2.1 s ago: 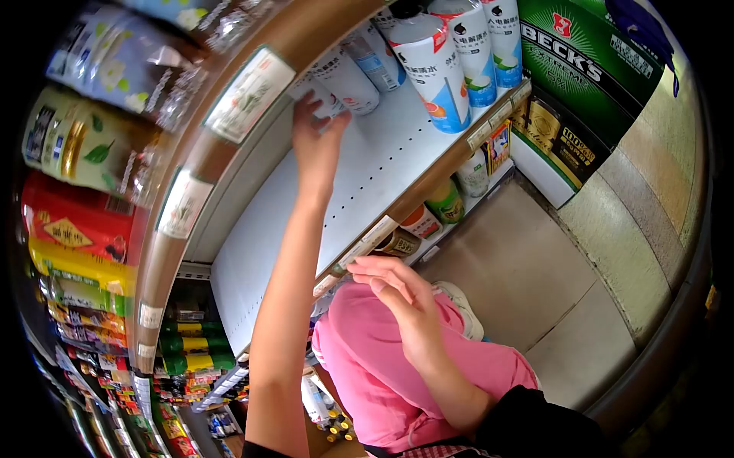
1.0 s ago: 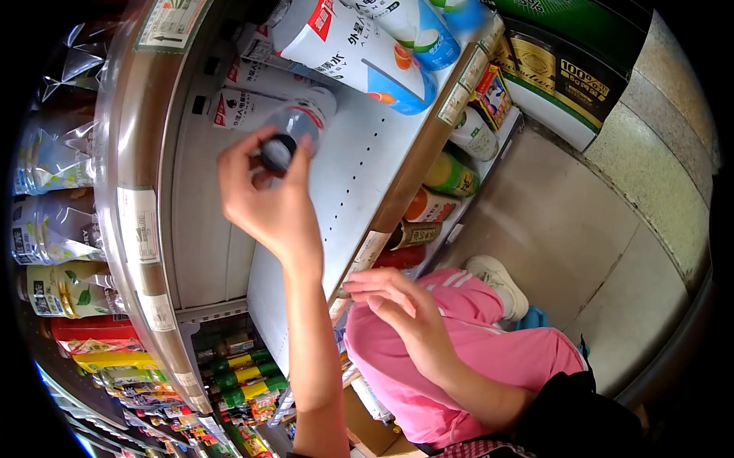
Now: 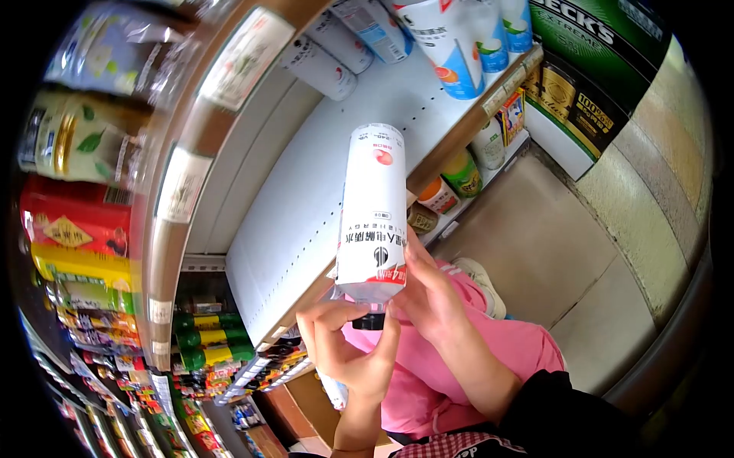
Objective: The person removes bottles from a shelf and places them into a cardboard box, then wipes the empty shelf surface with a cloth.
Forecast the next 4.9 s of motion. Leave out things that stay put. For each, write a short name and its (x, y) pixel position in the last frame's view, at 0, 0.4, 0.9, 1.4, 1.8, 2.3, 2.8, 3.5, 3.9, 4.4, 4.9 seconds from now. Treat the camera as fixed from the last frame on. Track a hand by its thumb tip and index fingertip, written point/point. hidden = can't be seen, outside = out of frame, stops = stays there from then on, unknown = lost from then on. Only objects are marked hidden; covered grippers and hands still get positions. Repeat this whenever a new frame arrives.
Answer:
white peach-label drink bottle: (374, 218) (287, 328) (284, 403) (308, 428) (316, 414) (315, 401) (319, 393) stops
left hand: (388, 308)/(363, 309) (326, 409)/(296, 421) (305, 440)/(287, 444) (313, 444)/(307, 448) (319, 438)/(315, 443) (318, 426)/(319, 428) (328, 417)/(329, 411) (325, 418)/(324, 413) (293, 413)/(282, 398) (424, 297)/(428, 279) (393, 288)/(389, 271)
right hand: (406, 246)/(386, 210) (315, 365)/(306, 307) (296, 407)/(297, 380) (326, 419)/(322, 420) (318, 416)/(326, 415) (315, 414)/(320, 394) (322, 406)/(325, 398) (312, 408)/(309, 402) (284, 397)/(276, 385) (343, 184)/(339, 157) (305, 87)/(328, 51)

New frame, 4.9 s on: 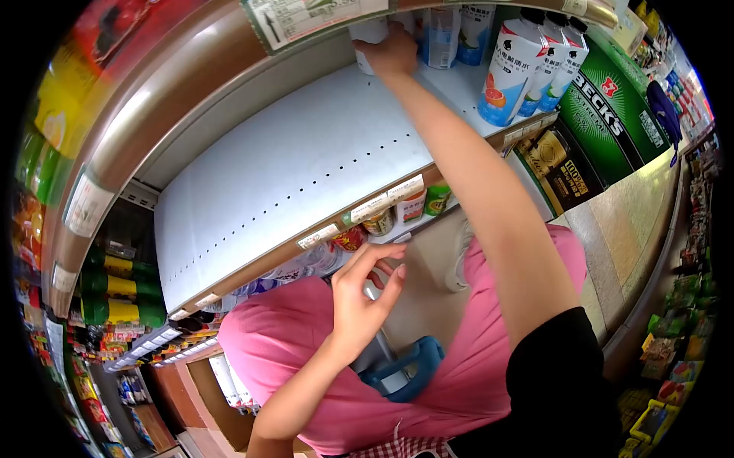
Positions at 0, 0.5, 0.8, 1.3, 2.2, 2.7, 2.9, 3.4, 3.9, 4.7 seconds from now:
white peach-label drink bottle: (368, 44) (368, 30) (377, 36) (406, 72) (362, 170) (290, 259) (237, 323) (189, 411) (243, 400) (265, 376)
left hand: (400, 268)/(402, 248) (393, 267)/(393, 242) (383, 268)/(383, 245) (393, 278)/(394, 257) (342, 175)/(303, 176) (277, 341)/(242, 347) (242, 400)/(210, 401) outside (260, 432)/(251, 433) (281, 402)/(273, 403)
right hand: (352, 45)/(390, 27) (351, 44)/(389, 27) (362, 46)/(399, 24) (392, 97)/(428, 70) (382, 190)/(383, 133) (320, 236)/(286, 204) (256, 295)/(213, 284) (194, 392)/(166, 396) (245, 390)/(225, 401) (251, 370)/(250, 373)

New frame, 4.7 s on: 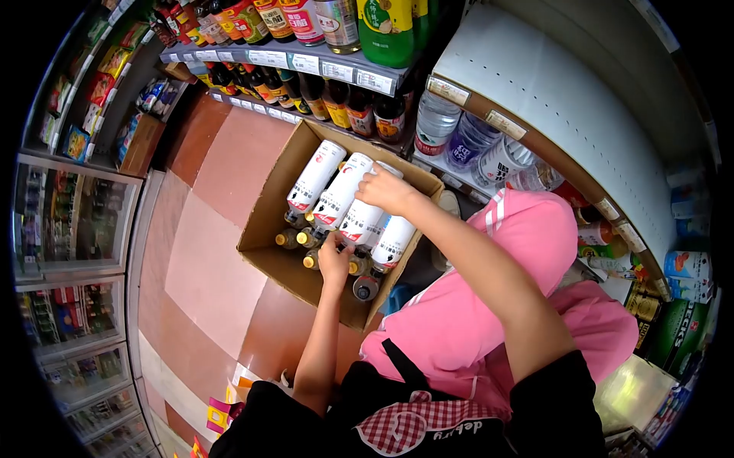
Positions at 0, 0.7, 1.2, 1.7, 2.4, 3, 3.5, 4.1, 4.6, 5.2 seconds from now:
blue and white grapefruit-label drink bottle: (687, 266) (687, 266) (687, 266) (687, 266) (687, 266) (689, 265) (690, 278) (679, 288) (669, 278) (405, 229)
left hand: (350, 248)/(341, 241) (415, 239)/(414, 222) (603, 307)/(610, 295) (597, 295)/(606, 293) (611, 310)/(616, 306) (618, 306)/(623, 303) (659, 300)/(651, 302) (681, 276)/(676, 290) (670, 286)/(671, 287) (384, 237)/(416, 230)
right hand: (374, 197)/(368, 198) (423, 212)/(418, 203) (654, 246)/(658, 241) (675, 260)/(679, 257) unknown

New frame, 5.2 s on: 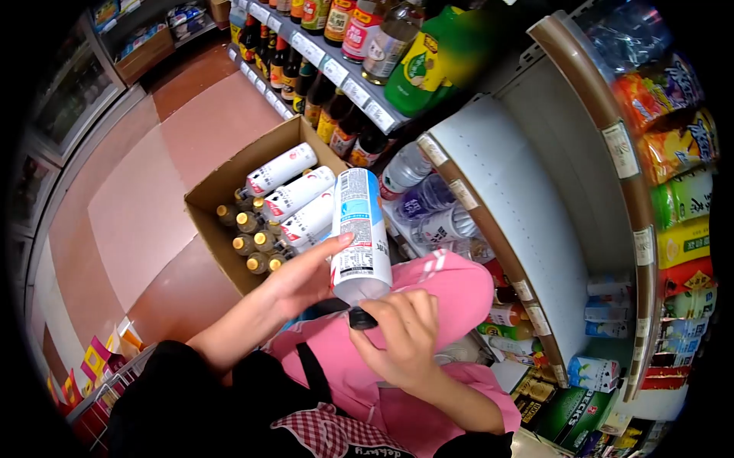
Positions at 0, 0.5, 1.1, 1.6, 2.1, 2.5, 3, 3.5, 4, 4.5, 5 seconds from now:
blue and white grapefruit-label drink bottle: (359, 238) (320, 225) (340, 222) stops
blue and white lime-label drink bottle: (592, 372) (592, 372) (592, 372) (592, 372) (592, 372) (592, 372) (594, 368) (584, 388) (574, 395) (558, 396) (508, 386)
left hand: (347, 233)/(367, 243) (327, 236)/(313, 225) (327, 251)/(326, 216) (378, 260)/(396, 226) (511, 359)/(538, 344) (530, 393)/(555, 385) (530, 404)/(548, 400) (584, 388)/(573, 387) (587, 391)/(572, 397) (567, 390)/(548, 413) (454, 435)/(465, 399)
right hand: (356, 324)/(362, 302) (320, 316)/(321, 284) (332, 310)/(333, 280) (384, 308)/(395, 279) (567, 360)/(581, 353) (607, 386)/(613, 387) (619, 370)/(619, 377) (587, 400)/(592, 405) (581, 410)/(590, 412) (573, 416)/(588, 410) (543, 430)/(575, 395)

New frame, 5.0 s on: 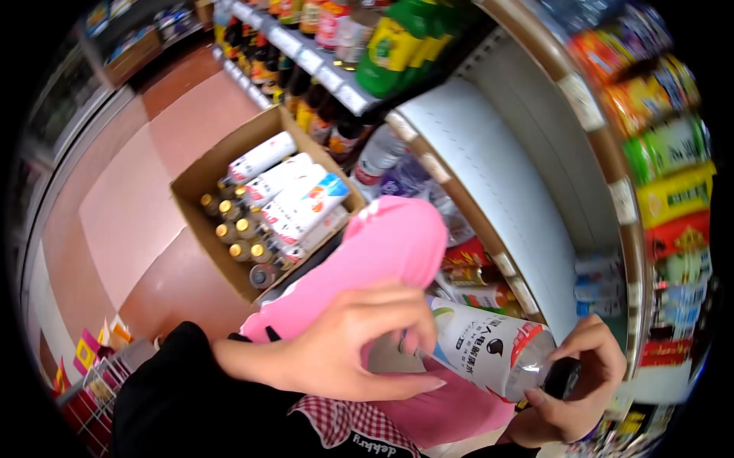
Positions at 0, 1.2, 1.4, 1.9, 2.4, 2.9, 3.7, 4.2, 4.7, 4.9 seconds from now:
blue and white lime-label drink bottle: (487, 349) (247, 255) (242, 254) (237, 250) (232, 246) (255, 244) stops
left hand: (424, 396)/(433, 353) (239, 262)/(244, 224) (232, 257)/(228, 222) (202, 229)/(205, 197) (216, 231)/(208, 201) (256, 225)/(254, 190) (511, 335)/(533, 310) (545, 380)/(563, 370) (542, 380)/(556, 371) (540, 383)/(549, 373)
right hand: (528, 391)/(562, 351) (229, 235)/(237, 225) (221, 229)/(226, 223) (209, 216)/(213, 216) (215, 215)/(223, 210) (263, 203)/(270, 188) (549, 317)/(557, 305) (601, 363)/(603, 363) (616, 358)/(614, 366) (613, 361)/(613, 369)

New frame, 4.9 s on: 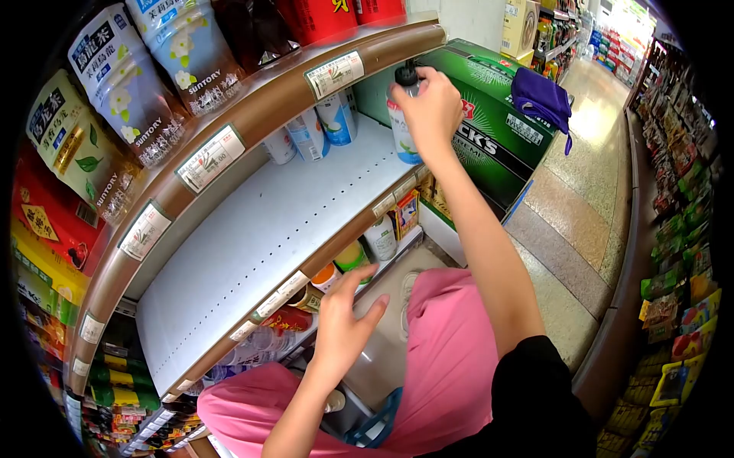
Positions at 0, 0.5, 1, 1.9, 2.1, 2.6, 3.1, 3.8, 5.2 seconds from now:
blue and white lime-label drink bottle: (405, 120) (397, 167) (375, 194) (248, 403) (213, 438) outside outside outside outside
left hand: (385, 297)/(375, 269) (377, 181)/(402, 179) (348, 218)/(371, 210) (250, 441)/(204, 423) outside/(164, 448) outside outside outside outside
right hand: (394, 85)/(415, 74) (383, 188)/(396, 170) (360, 233)/(365, 214) (211, 435)/(197, 415) outside/(162, 455) outside outside outside outside

